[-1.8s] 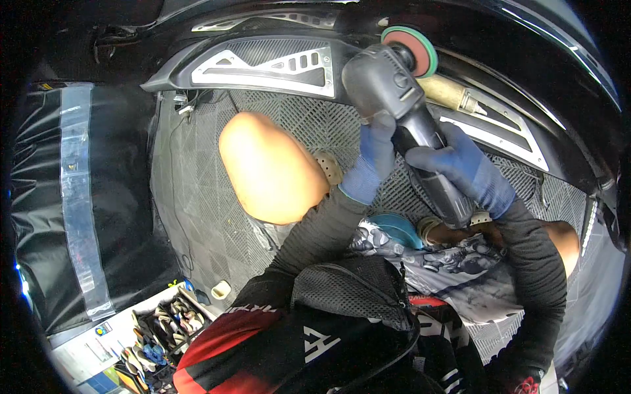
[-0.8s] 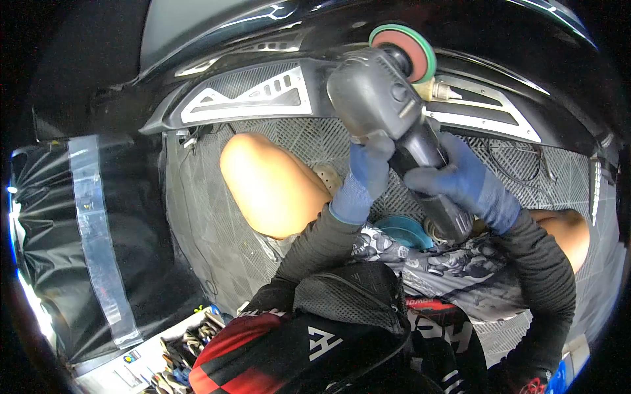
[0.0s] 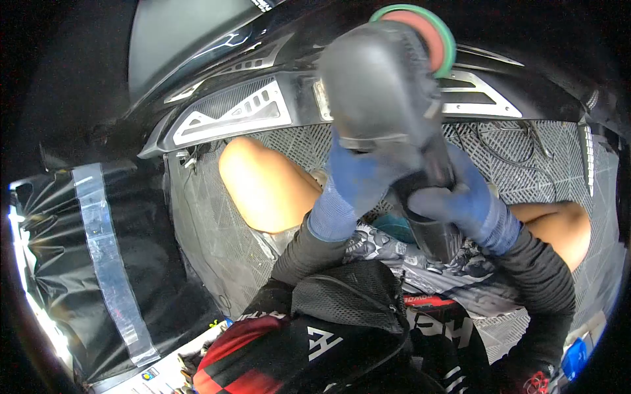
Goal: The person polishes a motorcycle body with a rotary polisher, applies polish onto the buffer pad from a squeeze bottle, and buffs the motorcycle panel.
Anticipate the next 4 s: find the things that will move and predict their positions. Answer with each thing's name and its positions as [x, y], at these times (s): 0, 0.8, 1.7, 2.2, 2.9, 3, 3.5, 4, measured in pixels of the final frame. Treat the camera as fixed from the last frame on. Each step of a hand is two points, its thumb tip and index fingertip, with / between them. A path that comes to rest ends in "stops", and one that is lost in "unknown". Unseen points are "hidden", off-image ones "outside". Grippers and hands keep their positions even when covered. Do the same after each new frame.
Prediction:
rotary polisher with green pad: [396, 113] [328, 114] [500, 122] [279, 200] [277, 216] [289, 210] [331, 196] [321, 206]
squeeze bottle of polish: [401, 84] [401, 84] [401, 84] [401, 84] [409, 145] [436, 37] [276, 226] [355, 41]
left hand: [399, 144]/[376, 88] [293, 136]/[341, 94] [456, 199]/[464, 129] [218, 211]/[249, 161] [231, 206]/[278, 175] [242, 197]/[285, 167] [280, 180]/[339, 165] [271, 182]/[326, 165]
right hand: [413, 206]/[397, 149] [344, 161]/[354, 127] [444, 222]/[444, 177] [287, 203]/[293, 179] [356, 133]/[381, 122] [420, 90]/[413, 57] [196, 241]/[174, 145] [239, 126]/[249, 73]

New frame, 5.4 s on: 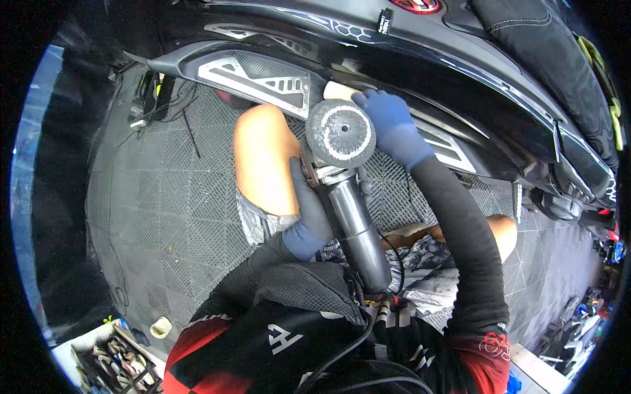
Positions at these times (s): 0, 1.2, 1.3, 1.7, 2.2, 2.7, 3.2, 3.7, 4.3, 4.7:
rotary polisher with green pad: [338, 182] [449, 159] [435, 160] [477, 162] [492, 180] [474, 152] [500, 187] [478, 173] [482, 162] [485, 173]
squeeze bottle of polish: [341, 93] hidden hidden [400, 119] stops
left hand: [289, 160]/[359, 164] [414, 153]/[416, 136] [411, 148]/[417, 137] [472, 194]/[464, 144] [492, 219]/[499, 173] [483, 183]/[469, 145] [502, 221]/[511, 178] [483, 213]/[495, 169] [478, 202]/[475, 145] [463, 188]/[473, 152]
right hand: [355, 119]/[361, 105] [468, 209]/[451, 166] [443, 222]/[432, 169] [468, 205]/[479, 162] [476, 196]/[474, 172] [450, 182]/[473, 157] [477, 192]/[482, 167] [452, 178]/[455, 159] [489, 211]/[495, 181] [490, 191]/[501, 179]

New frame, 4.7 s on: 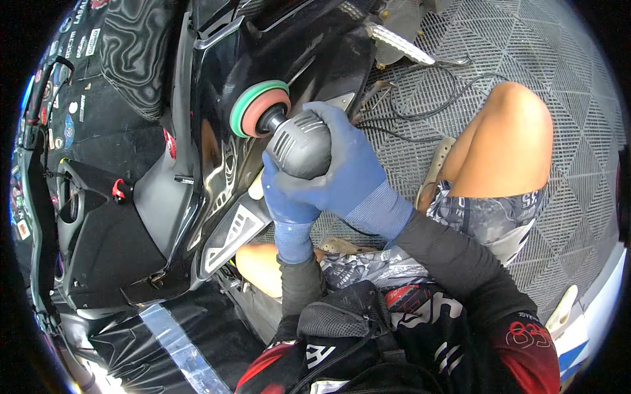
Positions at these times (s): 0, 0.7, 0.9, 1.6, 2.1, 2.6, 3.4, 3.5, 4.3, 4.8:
rotary polisher with green pad: [296, 141] [331, 116] [342, 107] [354, 96] [357, 93] [307, 140] [312, 149] [312, 147] [352, 95] [378, 80]
silver folding passenger footpeg: [399, 43] [399, 43] [399, 43] [399, 43] [399, 43] [399, 43] [382, 25] [378, 22] [384, 23] [384, 23]
left hand: [324, 163]/[280, 138] [337, 186]/[315, 155] [344, 179]/[318, 150] [354, 168]/[326, 142] [358, 170]/[330, 140] [316, 202]/[292, 175] [315, 210]/[289, 177] [315, 209]/[285, 174] [346, 171]/[321, 139] [367, 156]/[339, 134]
right hand: [282, 184]/[313, 109] [339, 120]/[353, 73] [357, 106]/[365, 61] [380, 83]/[379, 53] [390, 74]/[390, 46] [318, 139]/[327, 106] [394, 2]/[394, 8] outside [374, 98]/[387, 64] [414, 73]/[408, 49]

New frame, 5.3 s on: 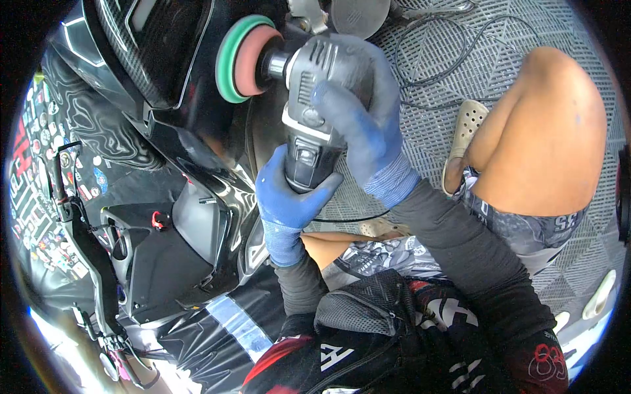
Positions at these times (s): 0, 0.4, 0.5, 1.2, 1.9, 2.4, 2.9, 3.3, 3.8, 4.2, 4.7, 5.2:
rotary polisher with green pad: [311, 98] [300, 124] [305, 115] [303, 126] [292, 145] [286, 156] [286, 163] [284, 170] [291, 153] [290, 165] [287, 178] [287, 181]
left hand: [339, 175]/[302, 152] [326, 190]/[298, 170] [328, 185]/[298, 166] [320, 191]/[285, 169] [312, 204]/[279, 182] [306, 212]/[276, 190] [302, 218]/[276, 197] [296, 222]/[276, 209] [308, 210]/[278, 190] [308, 217]/[279, 200] [307, 225]/[281, 211] [307, 225]/[282, 215]
right hand: [325, 95]/[333, 44] [306, 136]/[322, 76] [311, 125]/[325, 68] [312, 123]/[324, 79] [298, 144]/[312, 97] [293, 159]/[306, 111] [291, 166]/[299, 123] [287, 174]/[297, 134] [297, 154]/[305, 112] [294, 164]/[303, 126] [288, 178]/[297, 141] [286, 181]/[295, 146]

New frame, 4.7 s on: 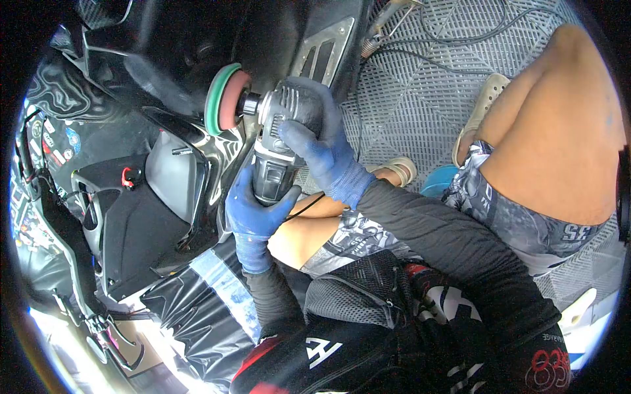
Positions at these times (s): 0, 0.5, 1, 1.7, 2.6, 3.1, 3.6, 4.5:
rotary polisher with green pad: [276, 130] [276, 134] [276, 128] [274, 140] [272, 152] [270, 153] [273, 141] [267, 162]
left hand: [298, 190]/[266, 170] [297, 190]/[267, 175] [297, 185]/[264, 168] [294, 193]/[265, 176] [289, 198]/[267, 188] [289, 198]/[264, 187] [290, 190]/[263, 174] [282, 201]/[262, 194]
right hand: [279, 132]/[295, 81] [275, 136]/[291, 89] [282, 128]/[294, 82] [274, 141]/[286, 102] [274, 147]/[277, 121] [269, 150]/[275, 125] [270, 142]/[284, 107] [265, 155]/[271, 137]

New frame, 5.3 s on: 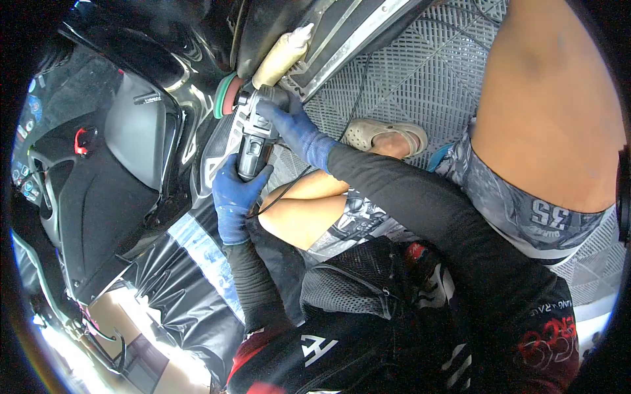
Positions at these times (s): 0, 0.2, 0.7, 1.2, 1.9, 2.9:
rotary polisher with green pad: [256, 123] [256, 125] [255, 121] [259, 112] [249, 89] hidden
left hand: [270, 167]/[249, 161] [268, 169]/[246, 162] [268, 169]/[245, 161] [271, 170]/[242, 153] [265, 179]/[238, 142] [481, 122]/[444, 17]
right hand: [259, 105]/[258, 96] [255, 110]/[257, 94] [257, 108]/[260, 92] [261, 106]/[275, 84] [234, 132]/[296, 62] unknown

